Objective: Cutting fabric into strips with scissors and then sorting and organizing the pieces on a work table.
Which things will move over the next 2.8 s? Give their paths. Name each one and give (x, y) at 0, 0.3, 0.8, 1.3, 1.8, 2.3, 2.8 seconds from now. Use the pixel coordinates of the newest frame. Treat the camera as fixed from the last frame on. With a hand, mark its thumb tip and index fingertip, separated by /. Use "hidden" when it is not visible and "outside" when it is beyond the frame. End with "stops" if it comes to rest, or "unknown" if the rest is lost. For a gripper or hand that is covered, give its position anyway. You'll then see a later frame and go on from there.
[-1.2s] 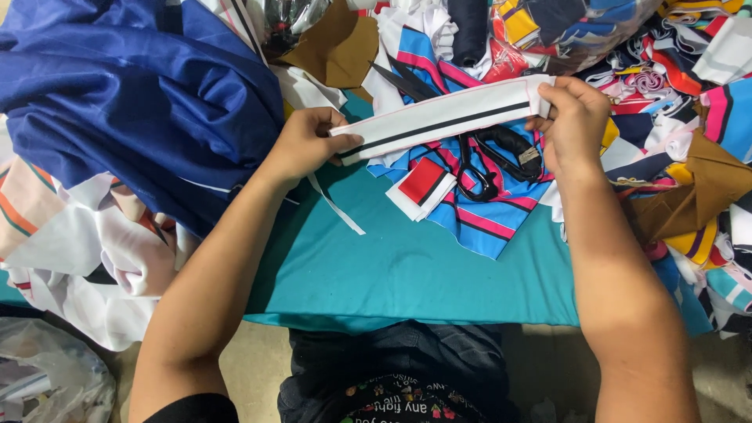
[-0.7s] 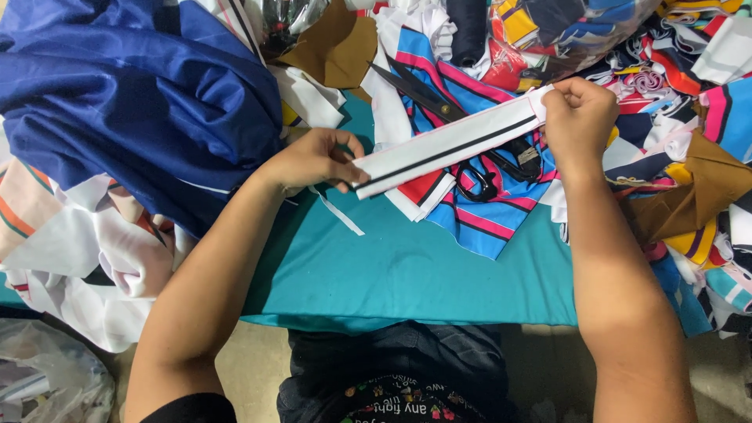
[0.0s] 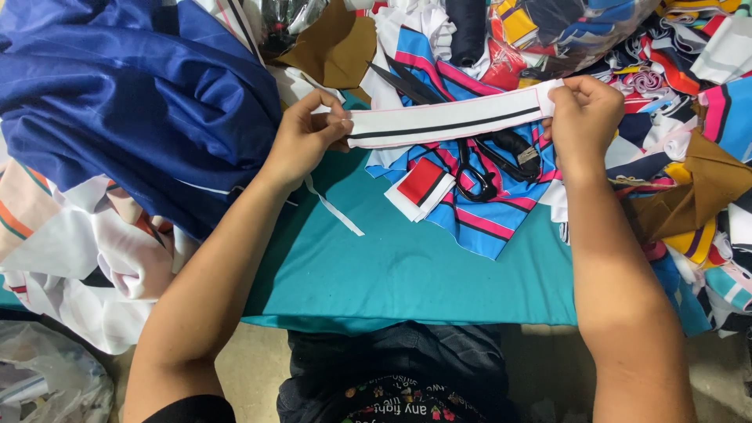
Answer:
white fabric strip with black stripe: (451, 120) (445, 122) (411, 127) (355, 125) (407, 123) (442, 125) (437, 124)
left hand: (352, 123)/(342, 118) (345, 120)/(357, 125) (352, 127)/(341, 114) (346, 126)/(342, 106) (320, 119)/(340, 122) (332, 122)/(349, 123) (334, 120)/(342, 111)
right hand: (555, 94)/(547, 95) (529, 85)/(527, 86) (426, 81)/(427, 74) (363, 121)/(360, 115) (473, 63)/(473, 49) (533, 113)/(540, 109) (523, 95)/(527, 86)

